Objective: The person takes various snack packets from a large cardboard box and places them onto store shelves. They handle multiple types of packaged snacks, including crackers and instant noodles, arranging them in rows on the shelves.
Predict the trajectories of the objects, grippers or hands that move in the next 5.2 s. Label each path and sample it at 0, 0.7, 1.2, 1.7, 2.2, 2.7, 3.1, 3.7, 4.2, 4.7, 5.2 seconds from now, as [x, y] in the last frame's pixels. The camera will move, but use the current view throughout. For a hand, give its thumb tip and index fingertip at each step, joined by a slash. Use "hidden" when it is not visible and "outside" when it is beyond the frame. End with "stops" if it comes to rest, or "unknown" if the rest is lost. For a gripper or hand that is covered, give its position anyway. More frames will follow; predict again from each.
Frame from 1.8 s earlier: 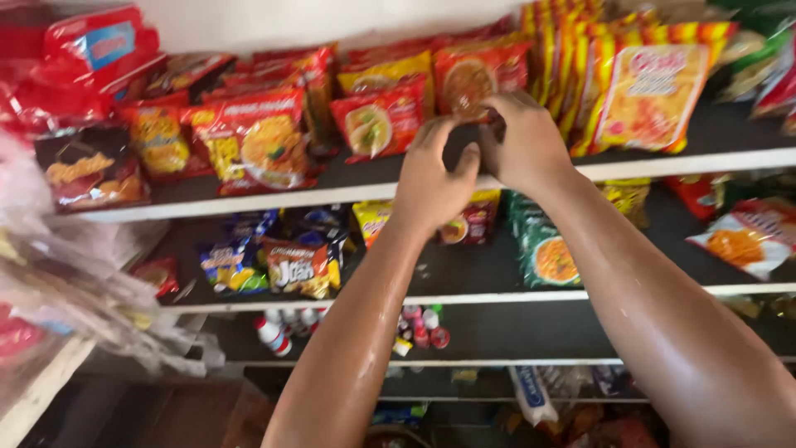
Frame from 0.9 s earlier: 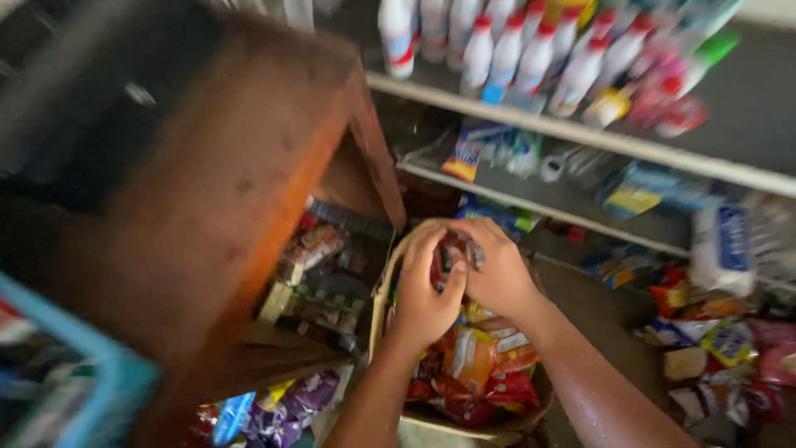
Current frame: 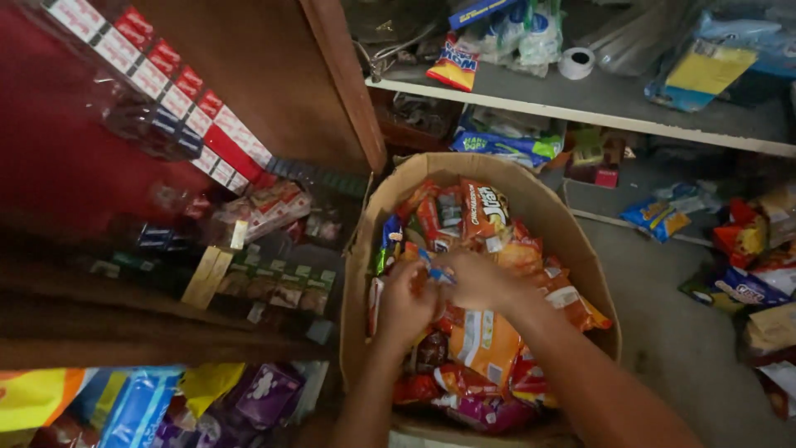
red Pancit Canton noodle packet: hidden hidden hidden hidden hidden hidden hidden [462, 375] [437, 303] [452, 286] [437, 299]
orange snack packet with white stripe: [484, 345] [484, 345] [484, 345] [484, 345] [476, 370] [483, 371] [484, 335] [500, 291] [546, 300] stops
left hand: [432, 280]/[425, 264] [452, 326]/[445, 312] [449, 340]/[438, 293] [446, 338]/[441, 289] [448, 319]/[453, 301] [478, 347]/[469, 308] [460, 315]/[454, 310] [448, 360]/[450, 359] [418, 279]/[421, 274] [431, 282]/[420, 278] [429, 304]/[432, 284]
right hand: [443, 291]/[431, 263] [462, 323]/[460, 301] [468, 325]/[467, 307] [465, 333]/[472, 330] [459, 318]/[458, 311] [479, 337]/[490, 316] [491, 284]/[497, 279] [513, 276]/[520, 252] [445, 322]/[440, 287] [460, 276]/[479, 282] [459, 269]/[467, 238]

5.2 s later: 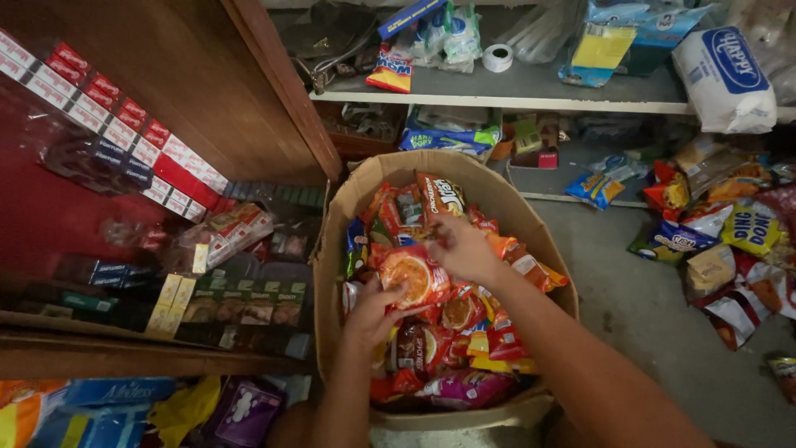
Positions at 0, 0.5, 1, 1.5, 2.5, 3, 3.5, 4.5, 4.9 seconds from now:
red Pancit Canton noodle packet: [412, 276] [434, 286] [438, 274] [440, 284] [427, 273] [428, 273] [436, 258] outside hidden
left hand: [405, 282]/[407, 265] [396, 280]/[402, 283] [399, 280]/[404, 282] [401, 269]/[410, 273] [386, 273]/[388, 270] [387, 273]/[391, 268] [421, 267]/[406, 248] outside unknown
right hand: [426, 243]/[431, 215] [432, 270]/[435, 251] [439, 261]/[436, 246] [440, 269]/[437, 253] [454, 238]/[456, 252] [464, 245]/[465, 241] [459, 252]/[466, 228] unknown

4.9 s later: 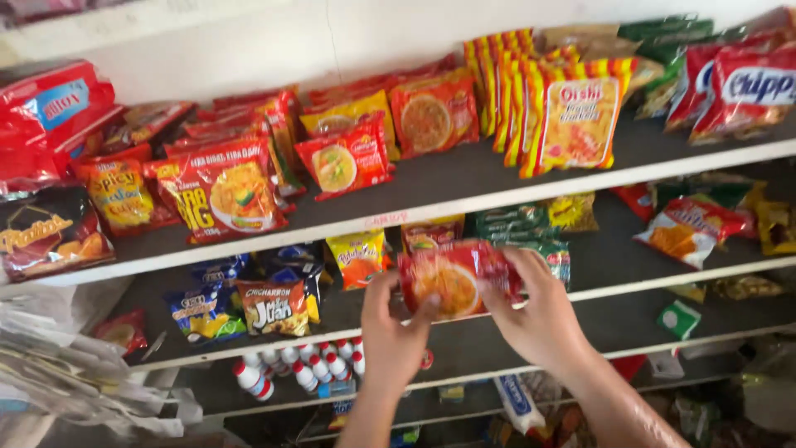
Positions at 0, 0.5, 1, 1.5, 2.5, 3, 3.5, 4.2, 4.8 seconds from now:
red Pancit Canton noodle packet: [456, 281] [453, 147] [443, 125] [441, 126] [438, 112] [446, 114] stops
striped Oishi prawn crackers bag: [578, 117] [578, 117] [612, 180] [633, 163] [633, 163] [633, 163] [577, 161] [604, 78] [576, 90]
striped Oishi prawn crackers bag: [532, 112] [532, 112] [574, 117] [598, 121] [598, 121] [598, 121] [632, 91] [595, 58] [545, 72]
left hand: [435, 298]/[409, 276] [433, 155]/[416, 145] [437, 147]/[409, 114] [446, 148]/[416, 103] [451, 139]/[448, 125] [478, 161]/[479, 138] [573, 156]/[549, 141] [534, 129]/[526, 126] [545, 126]/[529, 95]
right hand: [482, 285]/[498, 251] [468, 148]/[491, 108] [464, 138]/[480, 90] [459, 137]/[475, 89] [455, 122]/[477, 78] [483, 124]/[481, 116] [491, 110]/[488, 108] [538, 108]/[534, 96] [580, 120]/[617, 52]

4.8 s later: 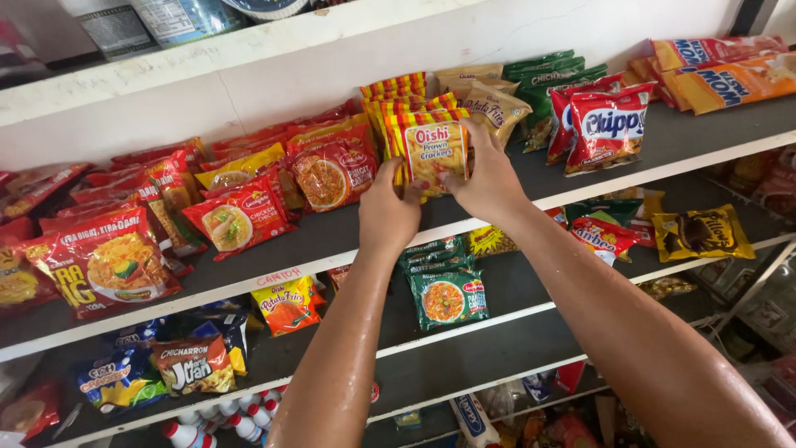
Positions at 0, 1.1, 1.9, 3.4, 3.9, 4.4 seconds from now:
left hand: [414, 185]/[398, 157] [414, 192]/[398, 167] [285, 365]/[277, 340] outside outside outside
right hand: [444, 177]/[465, 117] [448, 181]/[463, 128] [297, 353]/[288, 330] outside outside outside

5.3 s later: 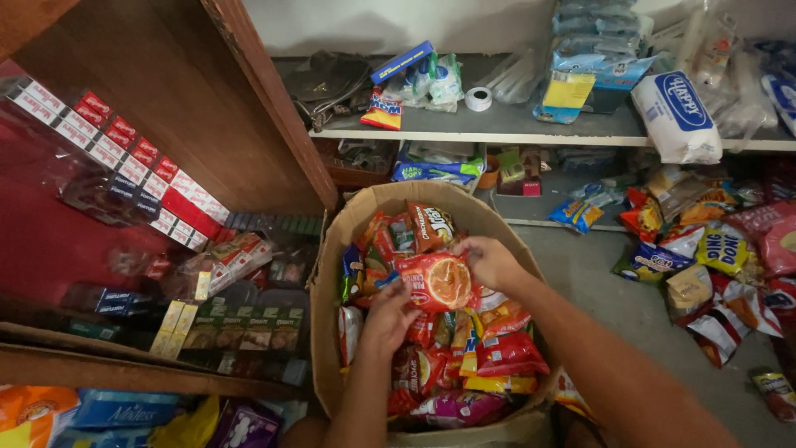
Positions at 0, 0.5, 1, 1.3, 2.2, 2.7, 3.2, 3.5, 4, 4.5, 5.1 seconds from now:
red Pancit Canton noodle packet: [437, 283] [428, 307] [431, 318] [429, 291] [428, 285] [422, 284] [426, 278] [427, 279] [431, 276] [449, 249] [531, 172]
left hand: [408, 283]/[411, 278] [388, 280]/[389, 276] [419, 282]/[417, 279] [389, 280]/[401, 282] [384, 276]/[392, 274] [372, 275]/[383, 271] [390, 287]/[400, 278] [393, 284]/[399, 281] [398, 279]/[400, 282] [430, 266]/[419, 254] [491, 192]/[480, 191]
right hand: [469, 264]/[455, 260] [459, 313]/[471, 314] [433, 304]/[435, 298] [448, 273]/[444, 269] [453, 248]/[455, 252] [458, 245]/[458, 251] [455, 248]/[450, 255] [455, 248]/[454, 255] [442, 275]/[443, 268] [472, 248]/[469, 229] [580, 163]/[577, 137]

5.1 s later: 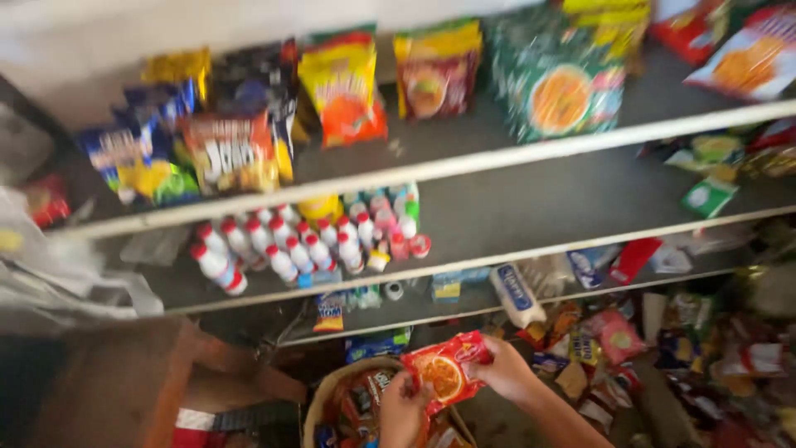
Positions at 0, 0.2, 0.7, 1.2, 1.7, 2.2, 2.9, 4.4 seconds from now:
red Pancit Canton noodle packet: [446, 371] [466, 323] outside outside outside outside outside hidden
left hand: [431, 383]/[425, 382] [444, 339]/[440, 332] outside outside outside outside outside [372, 396]/[365, 384]
right hand: [465, 369]/[460, 351] [492, 317]/[489, 297] outside outside outside outside outside [375, 392]/[366, 382]

